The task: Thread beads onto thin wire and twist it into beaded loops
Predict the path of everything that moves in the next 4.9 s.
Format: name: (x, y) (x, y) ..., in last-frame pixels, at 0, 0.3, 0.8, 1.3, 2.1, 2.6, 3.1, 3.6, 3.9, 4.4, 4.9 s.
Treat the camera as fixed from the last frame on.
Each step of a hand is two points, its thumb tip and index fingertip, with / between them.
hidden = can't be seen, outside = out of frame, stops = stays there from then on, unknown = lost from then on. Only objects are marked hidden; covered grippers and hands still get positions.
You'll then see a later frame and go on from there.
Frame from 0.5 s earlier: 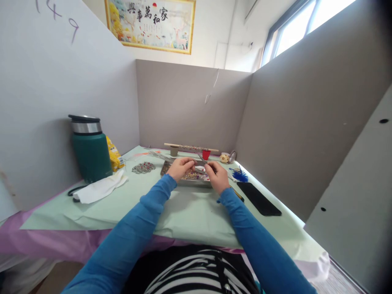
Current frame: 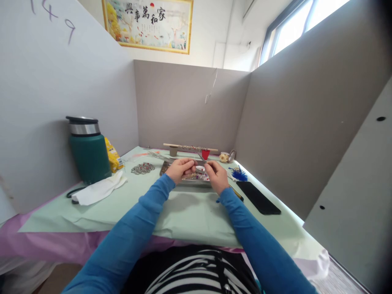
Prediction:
small black-handled pliers: (206, 164) (207, 164) (205, 163) (205, 164) (206, 165) (203, 166) (202, 166) (203, 168) (202, 167) (201, 166) (198, 170)
right hand: (206, 165)/(205, 166) (206, 165)/(205, 166) (206, 165)/(204, 168) (206, 165)/(204, 167) (204, 167)/(204, 168) (205, 167)/(203, 171) (205, 168)/(203, 170) (205, 168)/(202, 172) (205, 168)/(203, 172) (204, 168)/(202, 173) (198, 167)/(196, 173)

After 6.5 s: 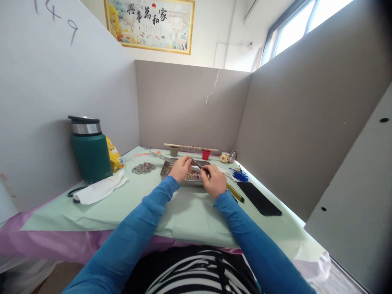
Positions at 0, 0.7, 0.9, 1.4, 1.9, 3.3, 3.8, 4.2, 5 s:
left hand: (193, 161)/(193, 164) (192, 160)/(193, 165) (192, 160)/(193, 164) (193, 161)/(193, 165) (194, 166)/(194, 173) (194, 165)/(194, 171) (196, 165)/(195, 170) (193, 165)/(194, 169) (195, 162)/(196, 165)
right hand: (202, 170)/(201, 169) (205, 167)/(204, 168) (205, 168)/(203, 169) (206, 170)/(204, 168) (209, 175)/(207, 170) (207, 174)/(206, 170) (206, 172)/(205, 171) (203, 171)/(203, 174) (205, 168)/(204, 173)

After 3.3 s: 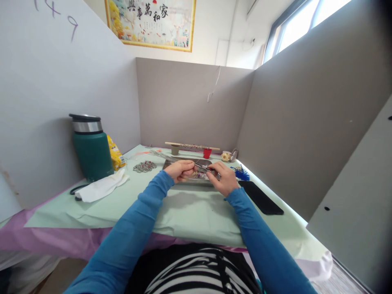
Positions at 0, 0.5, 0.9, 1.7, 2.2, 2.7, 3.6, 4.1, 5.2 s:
thin beaded wire piece: (195, 164) (195, 162) (194, 161) (197, 159) (195, 158) stops
left hand: (195, 164)/(195, 169) (197, 164)/(196, 168) (194, 163)/(195, 167) (197, 160)/(197, 163) (195, 160)/(196, 162) (193, 156)/(195, 158) (195, 157)/(196, 161) stops
right hand: (209, 173)/(207, 168) (207, 171)/(206, 170) (204, 170)/(204, 172) (207, 167)/(205, 172) (205, 167)/(200, 174) (205, 168)/(201, 173) (205, 169)/(203, 169) stops

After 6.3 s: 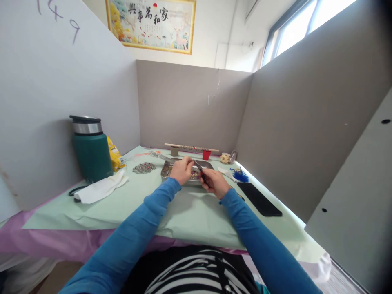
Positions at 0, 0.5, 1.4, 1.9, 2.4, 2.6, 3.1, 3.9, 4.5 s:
small black-handled pliers: (203, 173) (205, 170) (204, 169) (200, 171) (202, 169) (202, 169) (201, 171) (191, 198) (192, 201)
yellow and green cutting pliers: (239, 196) (239, 196) (239, 196) (239, 196) (239, 196) (239, 196) (239, 196) (239, 196) (227, 184)
right hand: (203, 169)/(200, 176) (207, 167)/(203, 172) (203, 171)/(202, 170) (199, 174)/(202, 173) (201, 172)/(201, 170) (201, 172)/(202, 170) (200, 173)/(202, 172) (189, 203)/(191, 196) (221, 186)/(226, 183)

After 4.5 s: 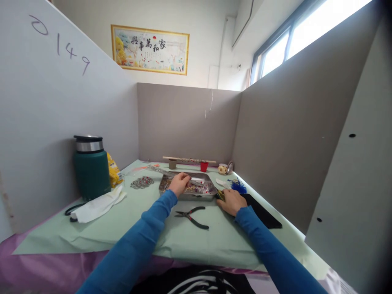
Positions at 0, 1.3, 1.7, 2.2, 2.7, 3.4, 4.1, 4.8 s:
yellow and green cutting pliers: (223, 197) (197, 196) (198, 193) (199, 192) (198, 192) (203, 191) (204, 195) (205, 195)
left hand: (191, 177)/(191, 179) (185, 172)/(187, 172) (187, 172)/(189, 172) (191, 174)/(192, 174) (191, 174)/(192, 172) (193, 176)/(194, 175) (196, 180)/(196, 180) (195, 180)/(196, 180)
right hand: (219, 199)/(224, 195) (199, 201)/(195, 195) (198, 198)/(196, 194) (200, 198)/(199, 194) (201, 197)/(199, 192) (205, 199)/(201, 194) (207, 204)/(202, 198) (207, 203)/(203, 198)

